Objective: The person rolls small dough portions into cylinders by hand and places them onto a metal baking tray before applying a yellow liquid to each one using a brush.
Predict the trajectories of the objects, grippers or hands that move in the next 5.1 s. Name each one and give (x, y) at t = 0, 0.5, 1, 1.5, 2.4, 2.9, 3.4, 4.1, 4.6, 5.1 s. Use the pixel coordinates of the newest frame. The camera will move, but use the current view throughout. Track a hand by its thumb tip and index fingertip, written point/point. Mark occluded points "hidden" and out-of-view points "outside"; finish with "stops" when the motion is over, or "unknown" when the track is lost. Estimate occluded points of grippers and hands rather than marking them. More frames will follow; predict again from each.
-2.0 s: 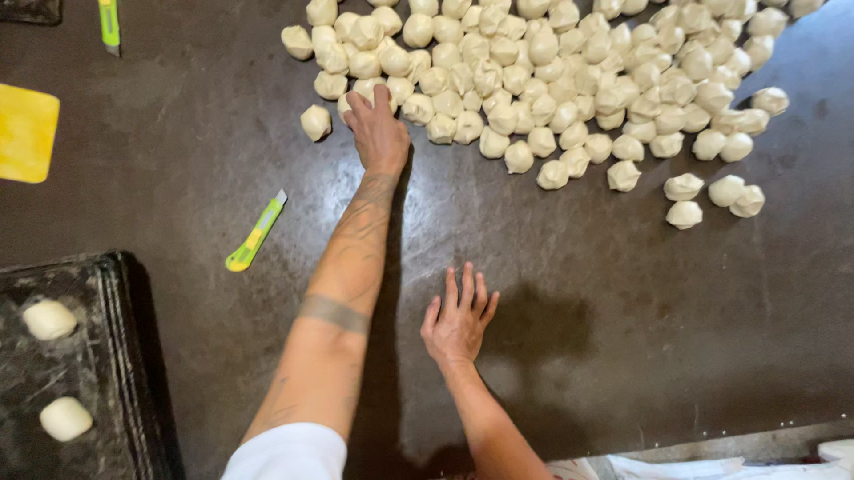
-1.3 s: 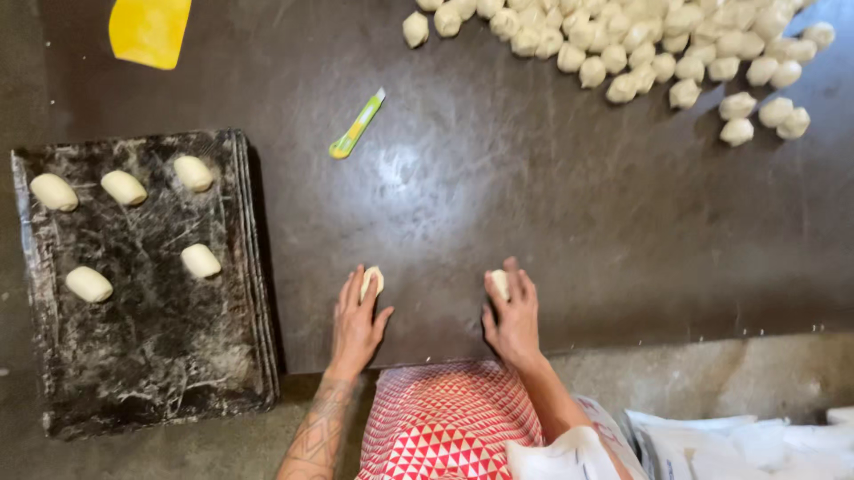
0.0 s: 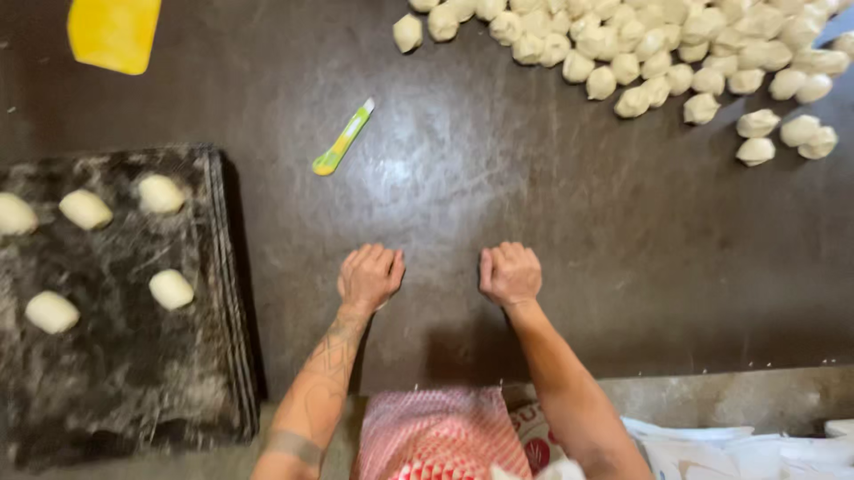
dough piece: (374, 314) (367, 327) (359, 340) (355, 284) (365, 307) (363, 299) (361, 290) (378, 284) (369, 290) (365, 333)
dough piece: (505, 310) (511, 320) (517, 329) (539, 277) (505, 299) (522, 282) (521, 277) (520, 272) (516, 282) (511, 321)
left hand: (401, 245)/(388, 259) (397, 257)/(381, 271) (396, 362)/(383, 322) (417, 250)/(399, 211) (355, 327)/(352, 305) (369, 249)/(357, 234) (408, 257)/(387, 222) (410, 290)/(384, 252) (394, 310)/(374, 274) (395, 271)/(385, 274)
right hand: (481, 246)/(492, 259) (491, 245)/(501, 257) (489, 352)/(498, 313) (496, 242)/(523, 204) (518, 315)/(519, 295) (539, 248)/(550, 228) (515, 233)/(540, 208) (502, 270)/(540, 245) (501, 299)/(535, 271) (505, 264)/(511, 239)

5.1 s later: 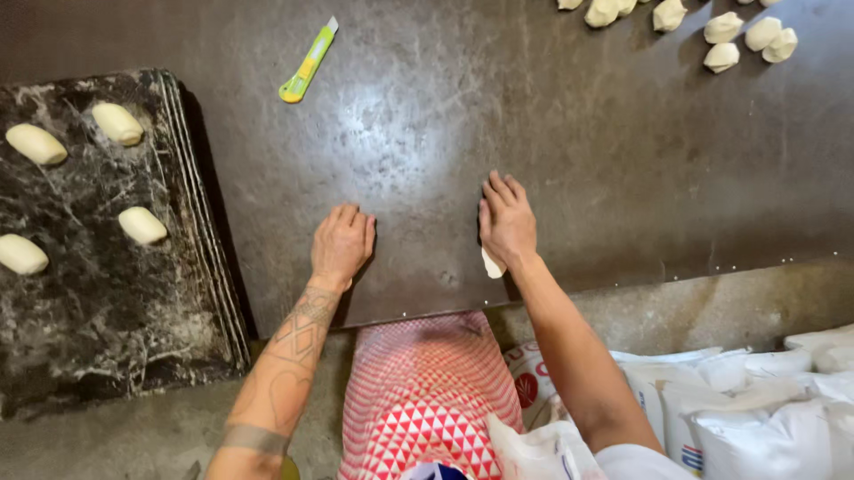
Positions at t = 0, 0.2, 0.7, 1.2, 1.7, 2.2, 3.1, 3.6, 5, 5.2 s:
dough piece: (347, 283) (353, 275) (350, 277) (353, 284) hidden hidden (17, 357) (56, 337) hidden (45, 350)
dough piece: (491, 263) (498, 266) (493, 269) hidden hidden hidden (293, 326) (175, 316) stops
dough piece: hidden hidden hidden hidden hidden hidden hidden hidden (524, 182) (387, 227)
dough piece: hidden hidden hidden hidden hidden hidden hidden hidden (532, 175) (517, 231)
left hand: (374, 220)/(364, 224) (381, 204)/(365, 218) (384, 208)/(364, 217) (387, 227)/(361, 227) (375, 245)/(350, 252) (376, 251)/(360, 249) (54, 349)/(23, 353) (87, 330)/(39, 315) (524, 176)/(545, 136) (380, 234)/(384, 201)
right hand: (482, 206)/(487, 181) (477, 195)/(488, 212) (472, 206)/(485, 211) (478, 217)/(489, 227) (475, 234)/(482, 243) (474, 247)/(488, 250) (296, 342)/(287, 313) (304, 281)/(309, 248) (527, 194)/(528, 171) (510, 241)/(519, 222)

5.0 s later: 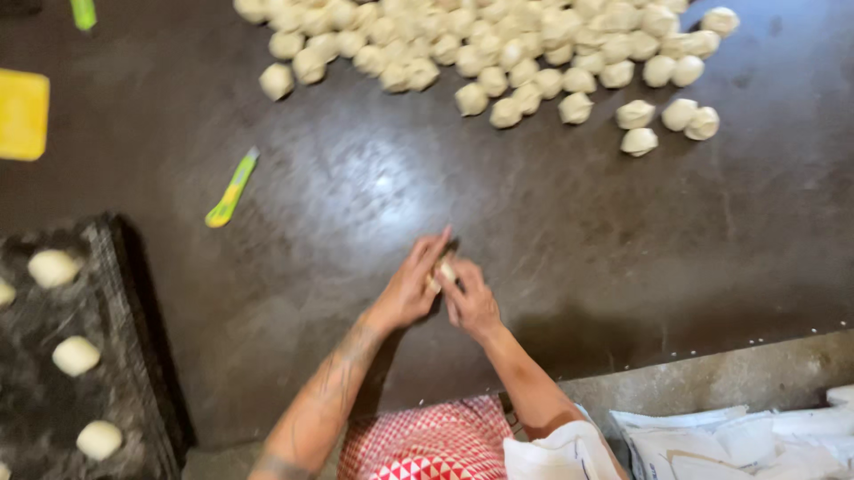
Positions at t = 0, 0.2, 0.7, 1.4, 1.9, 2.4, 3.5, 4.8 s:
dough piece: (435, 280) (314, 339) (305, 341) hidden hidden hidden (314, 337) hidden
dough piece: (448, 269) (443, 325) (442, 318) hidden hidden (480, 325) (446, 323) hidden
left hand: (436, 273)/(447, 235) (310, 346)/(307, 315) (314, 344)/(301, 330) (337, 285)/(325, 305) (335, 294)/(323, 308) (338, 309)/(327, 312) (330, 326)/(299, 287) (346, 302)/(311, 268)
right hand: (454, 283)/(446, 265) (441, 335)/(442, 317) (447, 323)/(449, 310) (418, 262)/(434, 279) (425, 287)/(437, 298) (422, 309)/(433, 307) (447, 318)/(452, 278) (394, 269)/(410, 232)

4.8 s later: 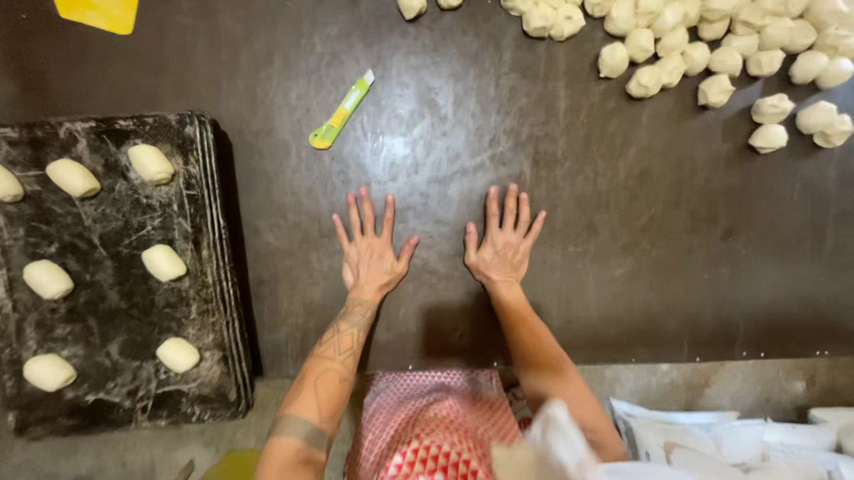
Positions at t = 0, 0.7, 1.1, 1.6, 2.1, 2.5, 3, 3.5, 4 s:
dough piece: hidden (351, 296) (367, 259) (370, 271) (357, 306) (357, 310) (364, 315) hidden hidden
dough piece: hidden hidden (505, 255) (504, 271) (507, 307) (508, 312) (508, 320) hidden hidden
left hand: (415, 238)/(387, 196) (418, 256)/(392, 212) (402, 267)/(377, 226) (397, 289)/(377, 253) (391, 235)/(374, 251) (396, 247)/(374, 256) (398, 256)/(375, 263) (391, 257)/(364, 259) (392, 281)/(369, 281)
right hand: (476, 216)/(505, 181) (488, 247)/(516, 218) (492, 256)/(523, 227) (493, 278)/(523, 249) (495, 230)/(501, 247) (490, 234)/(500, 247) (484, 256)/(497, 262) (486, 269)/(495, 272) (484, 287)/(494, 289)

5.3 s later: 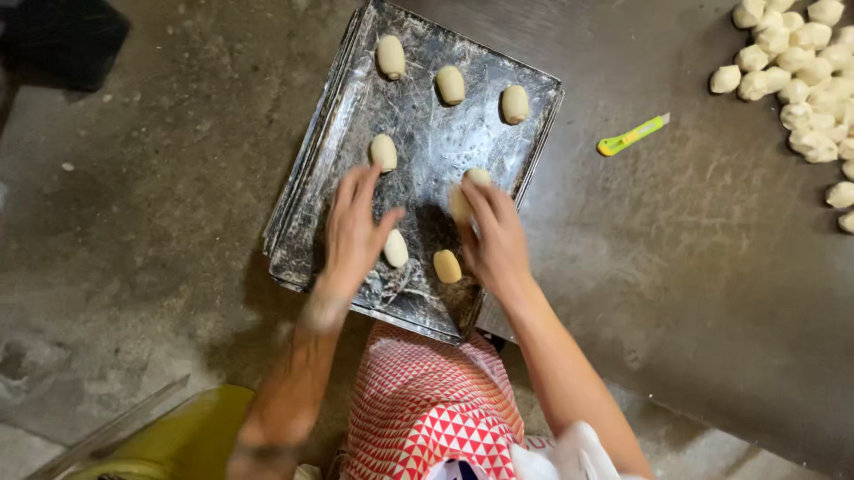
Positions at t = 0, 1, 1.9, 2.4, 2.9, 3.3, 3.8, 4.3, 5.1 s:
green and yellow utility knife: (632, 135) (637, 131) (496, 290) (477, 312) (366, 271) (398, 166) (514, 204) (484, 109) (588, 140)
dough piece: (460, 204) (439, 159) stops
left hand: (400, 211)/(374, 164) (391, 247)/(381, 198) (470, 273)/(488, 279) (336, 278)/(289, 218) (347, 281)/(292, 209) (345, 280)/(292, 208) (349, 280)/(294, 210) (355, 283)/(298, 212) (288, 249)/(285, 248)
right hand: (465, 222)/(466, 187) (614, 135)/(644, 138) (498, 306)/(508, 288) (470, 304)/(472, 288) (352, 263)/(349, 246) (381, 156)/(381, 140) (506, 196)/(510, 178) (469, 94)/(469, 77) (593, 184)/(572, 188)

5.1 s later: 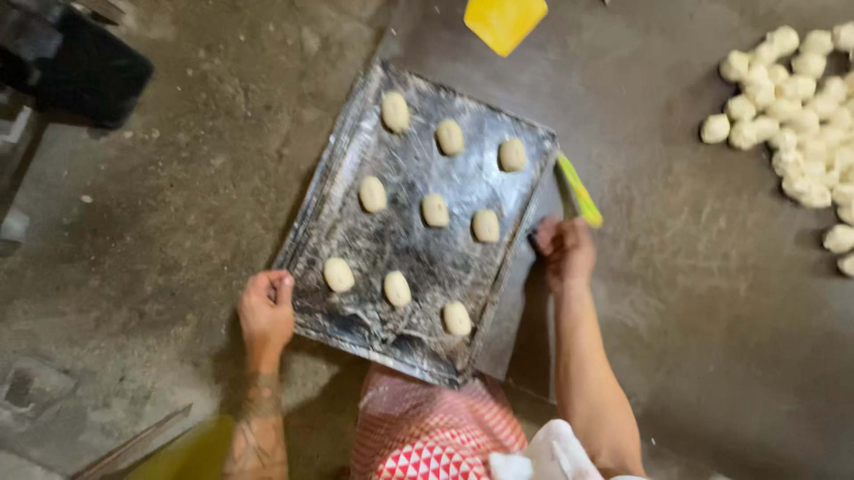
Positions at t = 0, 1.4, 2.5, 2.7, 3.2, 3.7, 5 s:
metal baking tray: (420, 220) (661, 436) outside stops
dough piece: (338, 275) (635, 454) outside stops
dough piece: (456, 317) outside outside stops
dough piece: (396, 288) outside outside stops
dough piece: (434, 209) (697, 451) outside stops
dough piece: (715, 128) (715, 128) (715, 128) (715, 128) (704, 152) (669, 298) (581, 333)
dough piece: (741, 107) (741, 107) (741, 107) (741, 107) (713, 160) (673, 298) (661, 376)
left hand: (287, 281)/(283, 280) outside outside (684, 448)/(693, 412) (675, 191)/(710, 157) (636, 298)/(649, 283) (599, 288)/(579, 291)
right hand: (582, 223)/(562, 226) outside (645, 355)/(667, 342) (657, 312)/(679, 302) (649, 305)/(674, 295) (637, 308)/(667, 293) (637, 316)/(642, 335)

